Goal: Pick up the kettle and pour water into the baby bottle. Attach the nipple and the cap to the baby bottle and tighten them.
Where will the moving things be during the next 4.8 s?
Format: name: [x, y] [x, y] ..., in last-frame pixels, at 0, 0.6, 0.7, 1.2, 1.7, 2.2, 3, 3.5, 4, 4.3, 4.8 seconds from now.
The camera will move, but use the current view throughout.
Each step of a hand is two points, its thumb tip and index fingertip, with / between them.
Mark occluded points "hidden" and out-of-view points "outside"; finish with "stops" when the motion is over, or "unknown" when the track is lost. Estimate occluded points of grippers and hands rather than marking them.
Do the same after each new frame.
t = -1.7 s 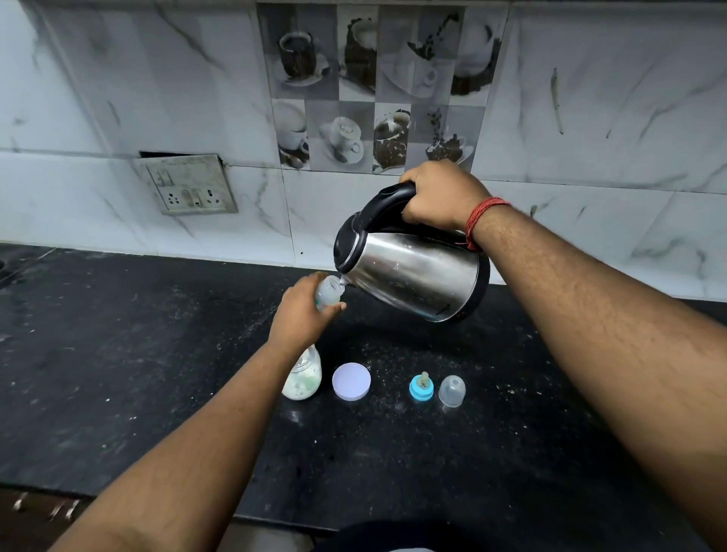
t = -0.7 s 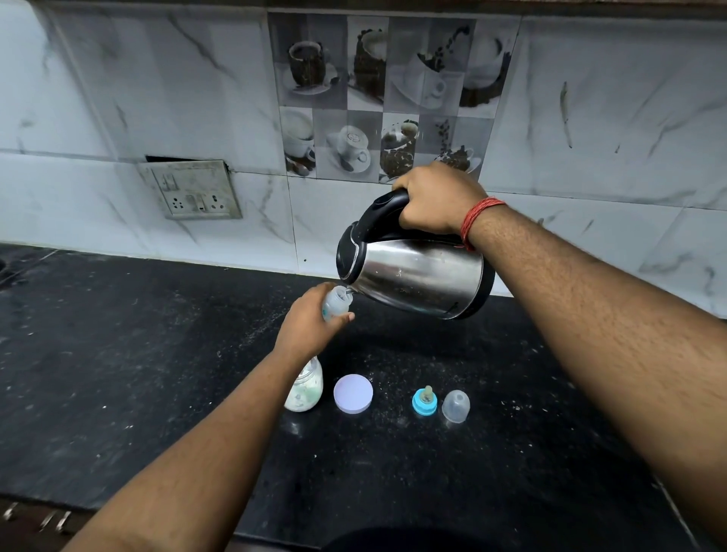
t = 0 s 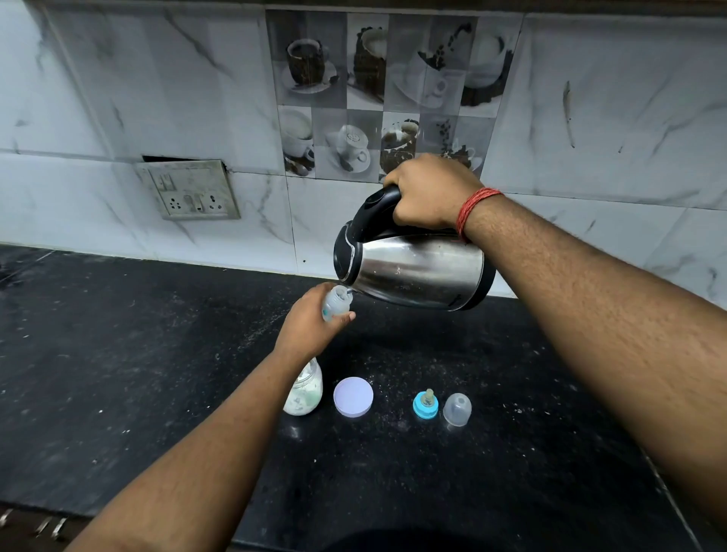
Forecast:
steel electric kettle: [416, 265] [416, 263] [416, 263] [418, 261] [420, 263] [426, 284] [418, 282] [412, 289] [416, 300] stops
clear baby bottle: [335, 304] [335, 304] [335, 304] [336, 303] [339, 301] [342, 310] [355, 325] [355, 325] [357, 329] [361, 346] [368, 375]
left hand: [353, 313]/[338, 286] [352, 312]/[337, 286] [354, 312]/[338, 286] [354, 311]/[339, 285] [358, 310]/[345, 286] [361, 316]/[351, 296] [370, 324]/[362, 306] [371, 325]/[360, 307] [376, 330]/[365, 312] [380, 346]/[367, 327] [386, 378]/[376, 356]
right hand: [407, 207]/[392, 206] [407, 203]/[394, 204] [407, 202]/[395, 203] [405, 199]/[390, 201] [410, 200]/[398, 200] [447, 239]/[447, 232] [439, 279]/[434, 266] [436, 306]/[430, 287] [445, 319]/[453, 302] [456, 346]/[467, 327] [426, 398]/[433, 362]

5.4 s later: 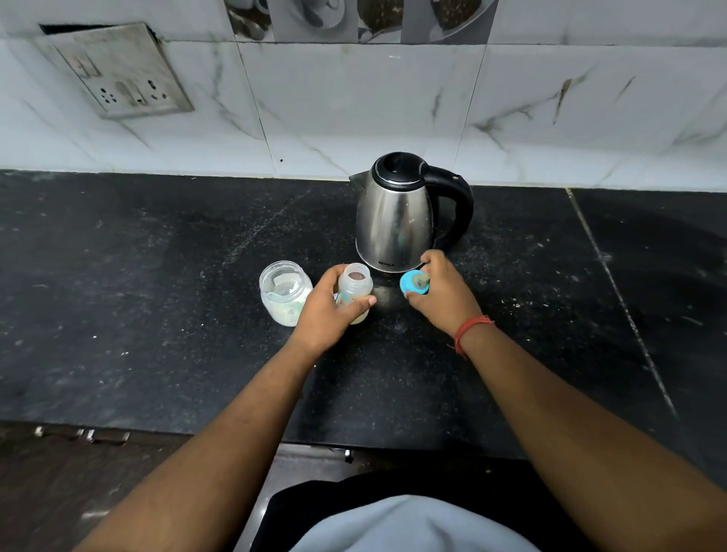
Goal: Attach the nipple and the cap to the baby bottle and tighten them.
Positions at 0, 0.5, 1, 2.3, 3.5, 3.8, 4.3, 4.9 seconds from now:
clear baby bottle: [356, 290] [365, 283] [369, 266] [380, 254] [381, 248] [383, 255] [382, 253] [387, 247]
bottle nipple with blue ring: [416, 282] [391, 246] [378, 237] [384, 216] [388, 215] [389, 216] [389, 216] [396, 207]
left hand: [373, 300]/[358, 274] [383, 292]/[368, 264] [388, 272]/[380, 237] [392, 251]/[385, 222] [400, 248]/[388, 216] [398, 253]/[390, 220] [398, 252]/[391, 220] [402, 244]/[396, 214]
right hand: [407, 294]/[420, 260] [386, 268]/[409, 223] [378, 259]/[392, 204] [371, 236]/[383, 195] [390, 235]/[398, 187] [371, 236]/[391, 197] [372, 237]/[391, 197] [379, 220]/[384, 204]

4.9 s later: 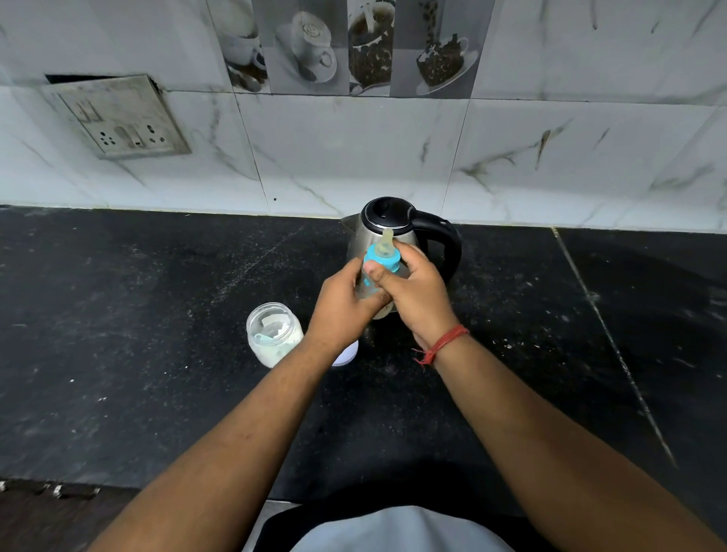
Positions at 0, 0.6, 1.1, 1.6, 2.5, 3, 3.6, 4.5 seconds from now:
clear baby bottle: [376, 291] [382, 299] [381, 309] [377, 300] [362, 331] [366, 342] [364, 346] [372, 363]
bottle nipple with blue ring: [384, 254] [390, 253] [384, 262] [386, 257] [362, 298] [367, 308] [368, 320] [381, 327]
clear bottle cap: [441, 357] [441, 357] [441, 357] [443, 353] [446, 348] [425, 312] [379, 303] [388, 317]
left hand: [391, 289]/[385, 259] [393, 291]/[389, 265] [388, 303]/[394, 278] [378, 289]/[382, 274] [374, 325]/[363, 301] [379, 336]/[367, 311] [384, 346]/[374, 314] [396, 354]/[386, 327]
right hand: [368, 266]/[372, 250] [364, 258]/[374, 257] [371, 280]/[358, 259] [358, 259]/[376, 257] [436, 361]/[451, 337] [417, 323]/[427, 301] [379, 320]/[380, 274] [388, 338]/[396, 279]

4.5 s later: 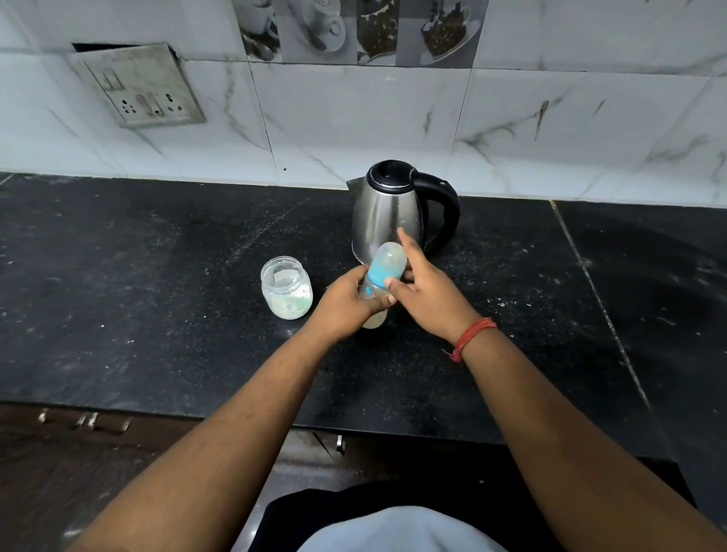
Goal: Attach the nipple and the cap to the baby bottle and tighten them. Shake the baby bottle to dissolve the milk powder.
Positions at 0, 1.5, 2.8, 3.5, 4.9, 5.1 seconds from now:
clear baby bottle: [374, 305] [458, 228] [468, 184] [434, 219] [443, 188] [428, 208]
bottle nipple with blue ring: [383, 273] [497, 203] [511, 164] [452, 183] [477, 163] [453, 173]
clear bottle cap: [389, 261] [514, 191] [529, 148] [460, 159] [493, 143] [464, 148]
left hand: [395, 296]/[387, 274] [394, 234]/[371, 186] [390, 202]/[366, 156] [390, 198]/[371, 153] [382, 191]/[362, 149] [381, 191]/[361, 150]
right hand: [389, 282]/[397, 229] [457, 226]/[512, 180] [474, 169]/[535, 143] [432, 199]/[475, 143] [449, 175]/[500, 139] [431, 189]/[476, 139]

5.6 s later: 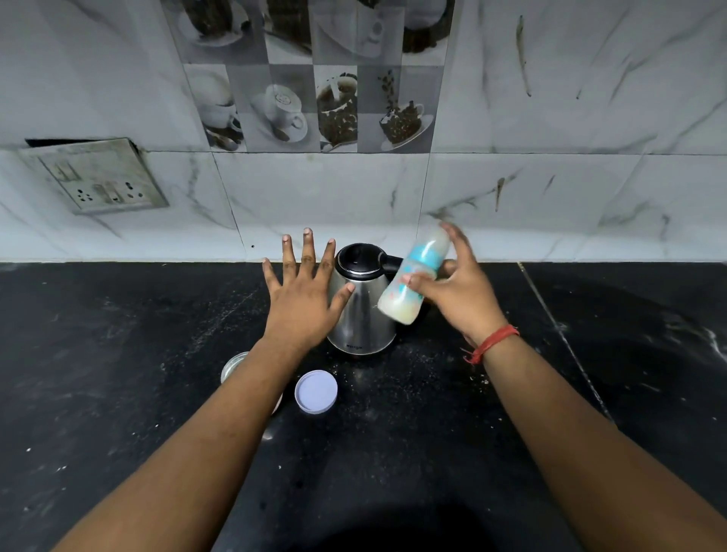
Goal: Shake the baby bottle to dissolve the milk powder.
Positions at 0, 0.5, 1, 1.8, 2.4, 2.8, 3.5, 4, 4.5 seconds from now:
clear baby bottle: [406, 294] [398, 296] [404, 294] [404, 293] [415, 272] [427, 261] [409, 290] [395, 311] [417, 268]
bottle nipple with blue ring: [425, 257] [418, 259] [422, 257] [422, 256] [446, 241] [468, 241] [434, 258] [414, 274] [459, 247]
clear bottle cap: [433, 242] [425, 245] [429, 243] [430, 240] [460, 229] [484, 235] [445, 244] [423, 260] [476, 239]
right hand: [407, 274]/[444, 223] [400, 276]/[437, 224] [407, 272]/[442, 222] [408, 273]/[444, 220] [425, 255]/[471, 209] [431, 251]/[486, 216] [418, 275]/[456, 227] [404, 291]/[438, 243] [428, 257]/[481, 221]

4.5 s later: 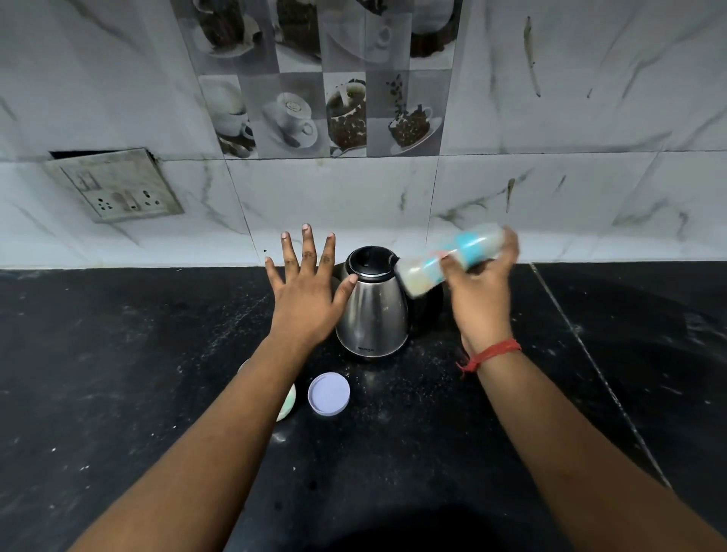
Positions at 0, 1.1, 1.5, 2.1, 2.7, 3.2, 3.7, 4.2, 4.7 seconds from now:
clear baby bottle: [427, 270] [407, 285] [417, 281] [444, 256] [444, 266] [442, 268] [423, 284] [391, 310] [424, 278]
bottle nipple with blue ring: [469, 248] [436, 250] [445, 247] [483, 235] [486, 253] [478, 245] [450, 251] [407, 273] [461, 253]
clear bottle cap: [486, 240] [450, 237] [456, 233] [500, 228] [505, 249] [494, 236] [463, 237] [413, 256] [478, 242]
right hand: [438, 259]/[490, 223] [420, 266]/[458, 217] [432, 261]/[469, 218] [457, 247]/[503, 217] [455, 257]/[506, 231] [460, 251]/[504, 223] [438, 263]/[472, 217] [402, 288]/[427, 234] [439, 262]/[478, 222]

